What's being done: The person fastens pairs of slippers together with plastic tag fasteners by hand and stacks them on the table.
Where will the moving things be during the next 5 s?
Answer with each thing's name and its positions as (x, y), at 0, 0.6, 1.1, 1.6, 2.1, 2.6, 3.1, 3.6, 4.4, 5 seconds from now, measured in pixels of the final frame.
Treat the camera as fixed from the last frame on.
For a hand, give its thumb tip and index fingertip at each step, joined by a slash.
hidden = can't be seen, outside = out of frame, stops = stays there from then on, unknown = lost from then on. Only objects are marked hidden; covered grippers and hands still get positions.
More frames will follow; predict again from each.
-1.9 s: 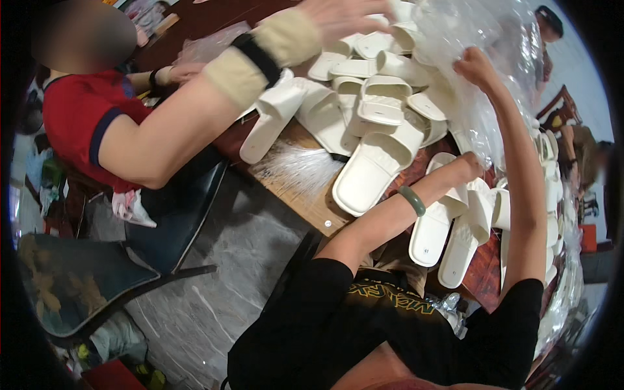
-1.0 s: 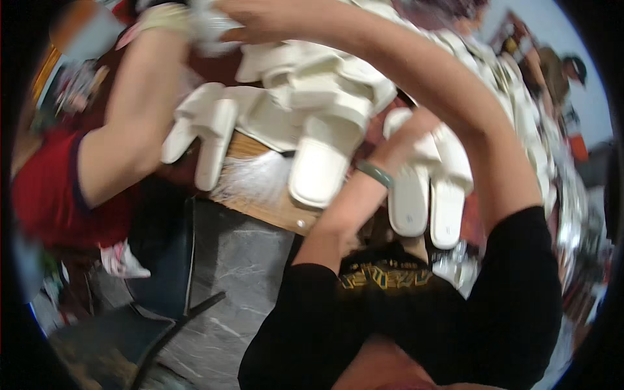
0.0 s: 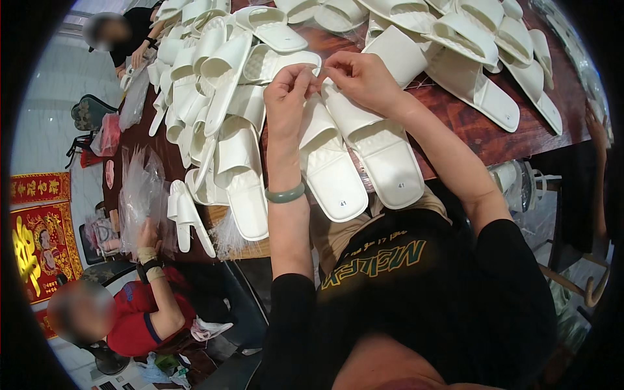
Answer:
white slipper: (330, 161) (330, 161) (330, 161) (330, 161) (330, 161) (316, 146) (212, 176) hidden hidden hidden
white slipper: (378, 146) (378, 146) (378, 146) (378, 146) (378, 146) (374, 138) (286, 185) hidden hidden (179, 118)
left hand: (308, 70)/(313, 67) (316, 71)/(321, 69) (321, 74)/(325, 73) (265, 70)/(267, 65) outside (349, 131)/(335, 139) (253, 198)/(250, 178) (169, 135)/(171, 135) (314, 16)/(317, 23) (142, 143)/(157, 143)
right hand: (329, 71)/(329, 71) (333, 71)/(330, 70) (332, 74)/(330, 74) (334, 50)/(329, 53) (343, 57)/(339, 62) (343, 54)/(338, 58) (332, 70)/(337, 80) (305, 99)/(309, 99) (306, 104)/(310, 101) (323, 105)/(328, 103)

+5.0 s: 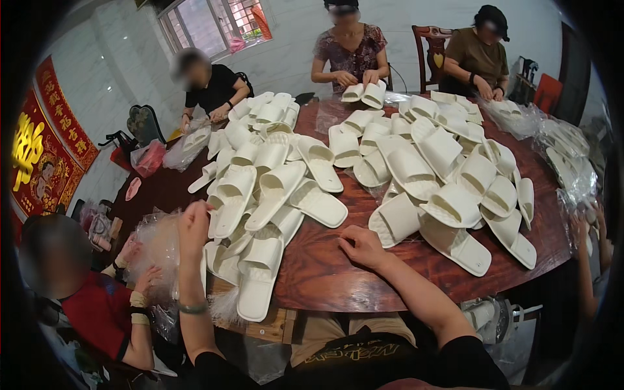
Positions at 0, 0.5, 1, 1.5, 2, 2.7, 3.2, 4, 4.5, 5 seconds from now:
left hand: (203, 203)/(213, 210) (362, 265)/(371, 268) (330, 258)/(340, 259) (326, 259)/(336, 261) (325, 265)/(333, 265) (318, 267)/(329, 268) (319, 265)/(328, 267) (297, 253)/(304, 258) (313, 267)/(322, 270) (318, 269)/(325, 271)
right hand: (340, 240)/(343, 239) (340, 242)/(337, 243) (333, 251)/(334, 274) (331, 255)/(336, 277) (333, 258)/(339, 274) (346, 257)/(340, 255) (386, 214)/(376, 212) (342, 280)/(304, 268) (462, 220)/(436, 206) (475, 157)/(475, 152)

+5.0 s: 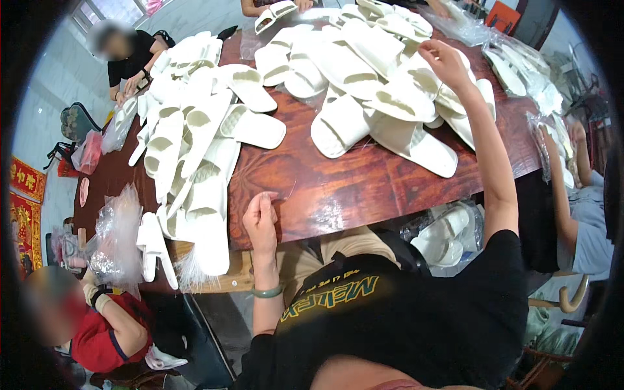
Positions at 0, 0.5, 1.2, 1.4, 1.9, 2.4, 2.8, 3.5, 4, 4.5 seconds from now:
white slipper: (468, 86) (468, 86) (478, 87) (483, 90) (478, 137) (271, 218) (279, 202) (267, 198) (275, 203) (272, 201)
white slipper: hidden hidden (450, 58) (454, 56) (517, 87) (324, 182) (325, 196) (326, 188) stops
thin plastic tag fastener: (287, 193) (285, 192) (319, 183) (328, 190) hidden hidden hidden (293, 229) (280, 240) (285, 242)
left hand: (267, 195)/(276, 196) (270, 194)/(279, 194) (327, 195)/(332, 197) (328, 195)/(334, 196) (355, 212)/(356, 205) (250, 204)/(252, 193) (251, 166)/(246, 177) (257, 229)/(279, 192) (275, 240)/(291, 247) (274, 238)/(285, 239)
right hand: (422, 51)/(421, 47) (475, 70)/(474, 68) (466, 59)/(465, 63) (467, 62)/(466, 67) (522, 120)/(508, 113) (323, 191)/(312, 186) (329, 211)/(321, 197) (302, 232)/(299, 225) (290, 212)/(294, 205) (321, 270)/(316, 271)

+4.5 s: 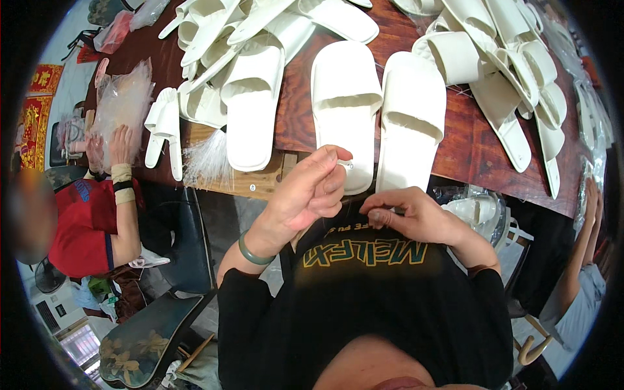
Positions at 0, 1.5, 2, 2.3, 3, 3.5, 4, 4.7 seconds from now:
left hand: (332, 154)/(346, 160) (342, 95)/(351, 94) (342, 113)/(355, 107) (327, 91)/(331, 84) (342, 41)/(337, 45) (329, 41)/(328, 51) (316, 39)/(318, 53) (386, 54)/(384, 51)
right hand: (375, 214)/(365, 210) (394, 186)/(376, 195) (388, 157)/(374, 166) (377, 138)/(365, 145) (363, 127)/(351, 134) (365, 129)/(354, 138) (365, 122)/(352, 130) (354, 125)/(347, 135)

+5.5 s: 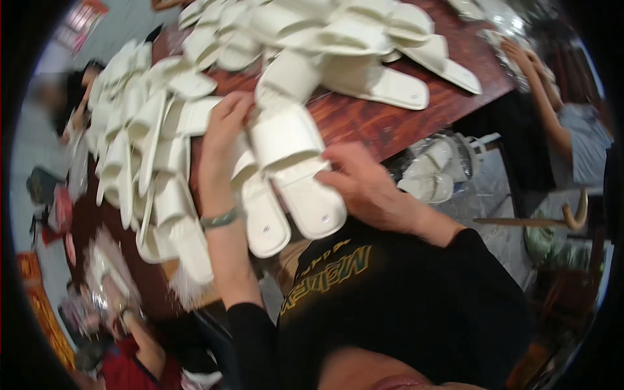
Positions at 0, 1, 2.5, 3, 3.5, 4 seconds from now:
white slipper: (295, 166) (303, 168) (303, 178) stops
thin plastic tag fastener: hidden hidden (243, 105) (227, 107) (225, 110) hidden
left hand: (249, 99)/(255, 104) (283, 123)/(284, 125) (233, 107)/(239, 104) (209, 123)/(217, 122) (208, 124)/(216, 121) (228, 117)/(235, 112)
right hand: (340, 184)/(322, 173) (314, 184)/(297, 172) (250, 113)/(239, 111) (237, 105)/(237, 111) (238, 105)/(235, 112) (243, 100)/(238, 106)

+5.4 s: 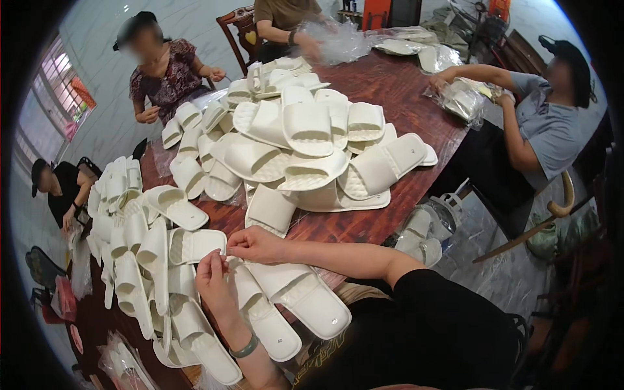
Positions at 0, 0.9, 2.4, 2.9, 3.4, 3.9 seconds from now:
thin plastic tag fastener: (225, 253) (223, 251) hidden hidden hidden (231, 239)
left hand: (215, 255)/(219, 250) (212, 249)/(217, 249) (227, 240)/(228, 233) (231, 243)/(231, 240) (222, 254)/(229, 256) (219, 240)/(220, 239)
right hand: (231, 253)/(230, 255) (231, 225)/(225, 223) (161, 350)/(150, 353) (197, 334)/(159, 329) (317, 127)/(326, 81) (341, 119)/(328, 103)

